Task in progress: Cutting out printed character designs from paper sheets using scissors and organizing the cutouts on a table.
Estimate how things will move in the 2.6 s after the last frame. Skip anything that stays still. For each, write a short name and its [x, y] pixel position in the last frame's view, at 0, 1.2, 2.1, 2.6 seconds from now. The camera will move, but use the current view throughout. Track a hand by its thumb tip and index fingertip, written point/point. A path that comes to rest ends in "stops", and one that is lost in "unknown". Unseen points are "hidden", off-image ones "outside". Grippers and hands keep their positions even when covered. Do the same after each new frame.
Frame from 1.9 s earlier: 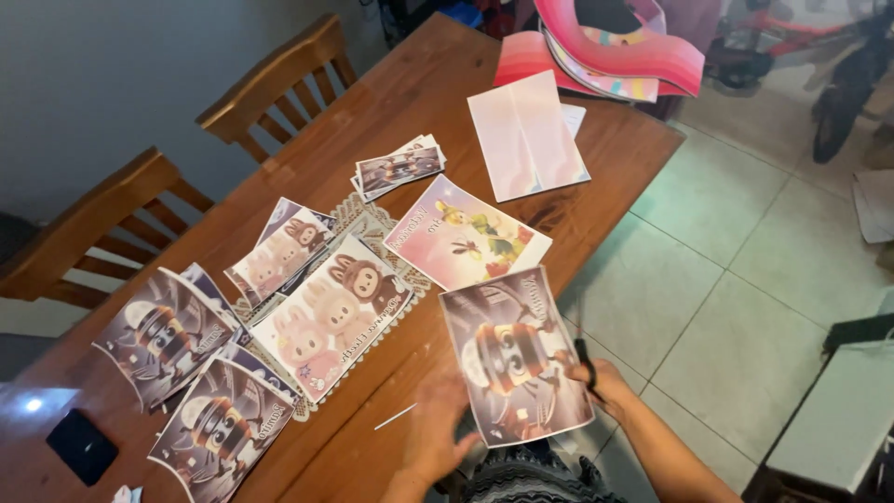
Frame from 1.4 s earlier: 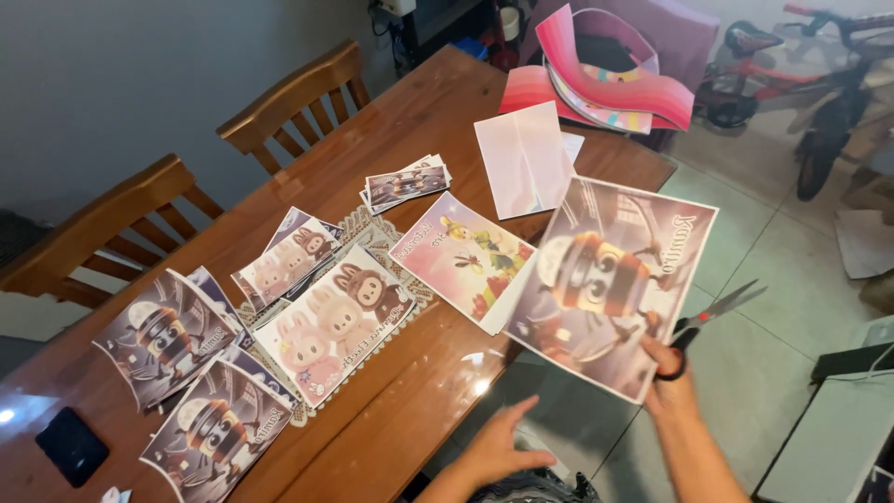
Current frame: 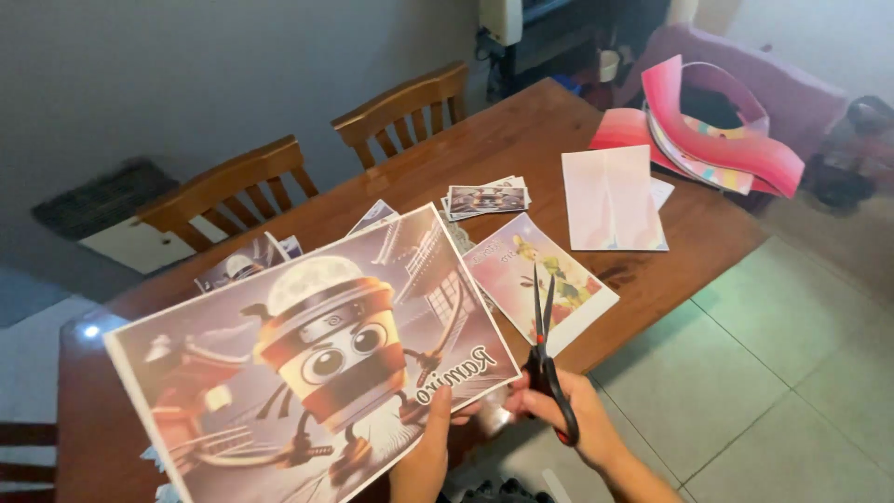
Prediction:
large ninja coffee cup print: [321, 366] [229, 399] [220, 408] [225, 400]
black and red scissors: [542, 352] [514, 431] [514, 434] [510, 421]
left hand: [445, 388]/[457, 386] [407, 422]/[341, 426] [406, 428]/[387, 439] [409, 436]/[387, 414]
right hand: [520, 394]/[515, 390] [505, 497]/[508, 480] [504, 500]/[508, 478] [503, 484]/[516, 480]

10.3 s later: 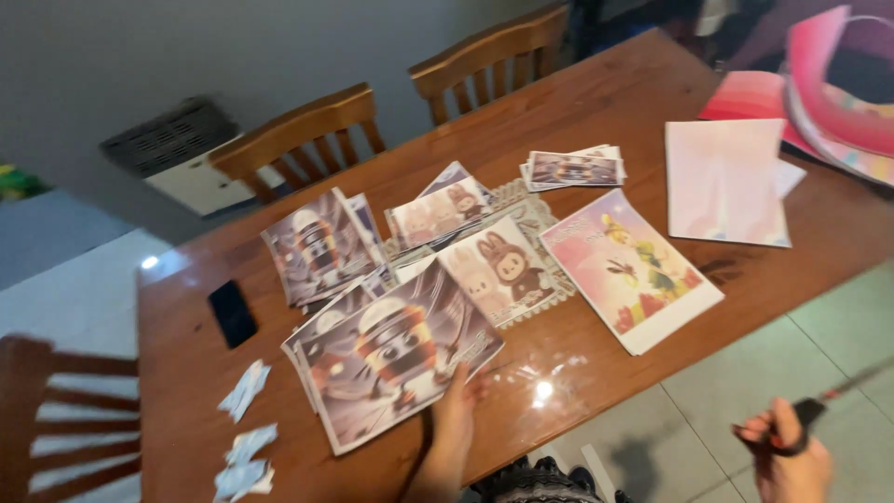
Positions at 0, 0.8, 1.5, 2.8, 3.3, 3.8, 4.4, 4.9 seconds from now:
large ninja coffee cup print: [395, 349] [458, 285] stops
black and red scissors: [817, 405] outside [842, 481] [757, 225] stops
pink fairy print with blue back: [630, 271] [630, 271] [630, 271] [630, 271] [630, 271] [630, 271] [611, 273] [625, 272]
left hand: [464, 365]/[465, 358] [584, 345]/[584, 342] [637, 351]/[628, 325] [663, 329]/[657, 305] [675, 338]/[653, 310] [681, 337]/[657, 313] [647, 295]/[631, 303] [659, 296]/[606, 274]
right hand: [777, 400]/[764, 417] outside [801, 491]/outside [779, 244]/[781, 242] [726, 278]/[719, 275] [708, 294]/[697, 290] [695, 324]/[674, 308] [710, 286]/[699, 290]

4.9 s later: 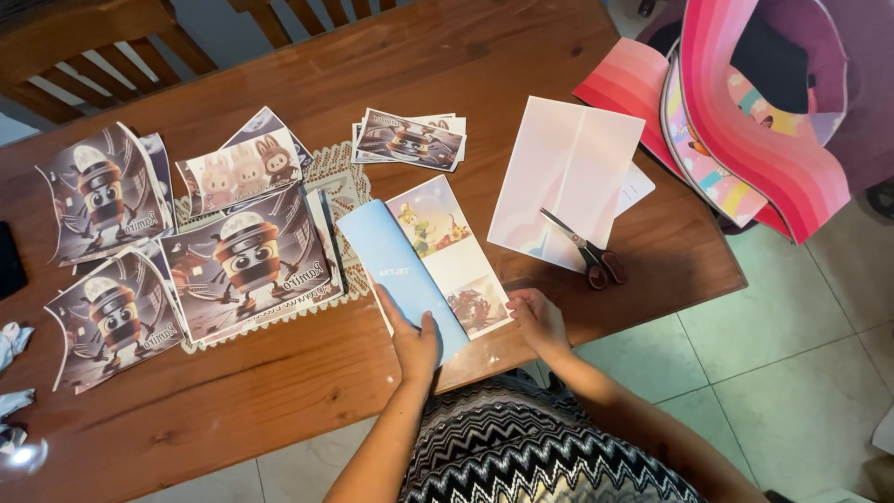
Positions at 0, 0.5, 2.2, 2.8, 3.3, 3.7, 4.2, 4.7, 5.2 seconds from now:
pink fairy print with blue back: [401, 284] [466, 294] hidden [79, 465] [73, 473] stops
left hand: [429, 316]/[375, 284] [477, 340]/[463, 288] [392, 358]/[385, 358] [120, 432]/[115, 475] [414, 368]/[411, 328] [416, 372]/[413, 331] [418, 370]/[413, 332] [436, 356]/[428, 324] [481, 336]/[468, 299]
right hand: [519, 298]/[513, 297] [489, 297]/[472, 294] [386, 402]/[413, 388] [474, 305]/[488, 307] [528, 288]/[530, 288] [525, 291]/[521, 296] [521, 292]/[517, 302] [501, 303]/[508, 294] [496, 327]/[499, 292]

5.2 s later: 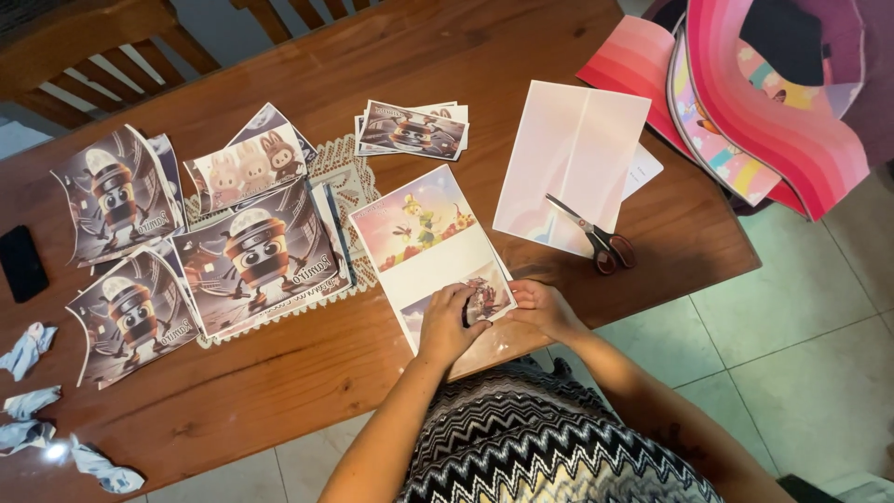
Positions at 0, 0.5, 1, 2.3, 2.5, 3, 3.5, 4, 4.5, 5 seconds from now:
black and red scissors: [590, 232] [590, 232] [590, 232] [587, 227] [588, 214] [457, 339] [444, 340] [444, 333] [451, 326] [455, 319]
sheet with fairy and robot prints: [433, 265] [431, 265] [434, 263] [352, 286] [326, 278] [246, 251] [232, 266] [227, 264] [244, 265] [266, 263]
left hand: [488, 327]/[474, 292] [486, 319]/[474, 297] [485, 313]/[481, 318] [371, 338]/[381, 338] [355, 330]/[364, 332] [325, 327]/[394, 342] [322, 357]/[403, 367] [330, 356]/[408, 369] [330, 356]/[407, 368] [359, 339]/[406, 378]
right hand: [503, 318]/[505, 284] [507, 302]/[502, 282] [491, 292]/[495, 283] [605, 253]/[615, 252] [598, 248]/[605, 247] [468, 387]/[472, 372] [458, 399]/[455, 373] [458, 394]/[461, 370] [458, 380]/[476, 365] [452, 362]/[473, 360]

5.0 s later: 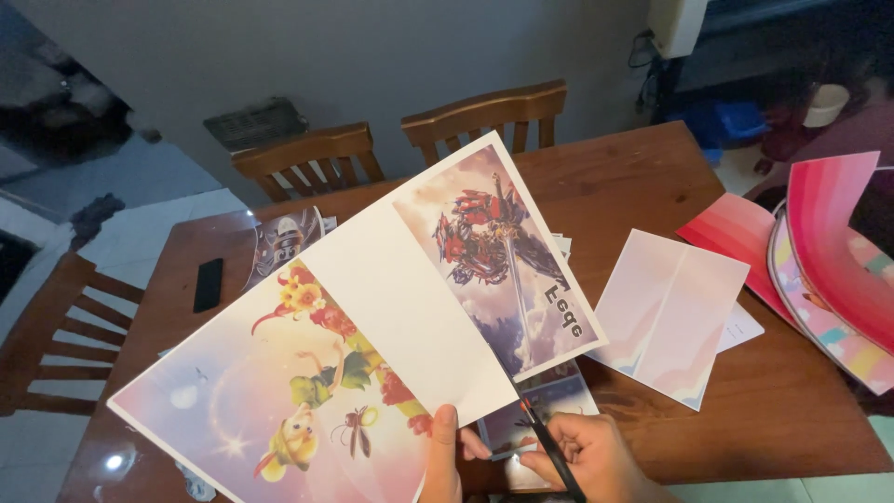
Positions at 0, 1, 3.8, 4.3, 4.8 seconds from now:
black and red scissors: [532, 416] [539, 409] [568, 397] [570, 385] [547, 400]
sheet with fairy and robot prints: [397, 321] [420, 329] hidden hidden [496, 402]
left hand: [448, 405]/[479, 456] [466, 413]/[490, 475] unknown
right hand: [522, 459]/[542, 463] [525, 442]/[563, 452] [529, 419]/[530, 401] [531, 406]/[532, 395] [532, 408]/[551, 422]

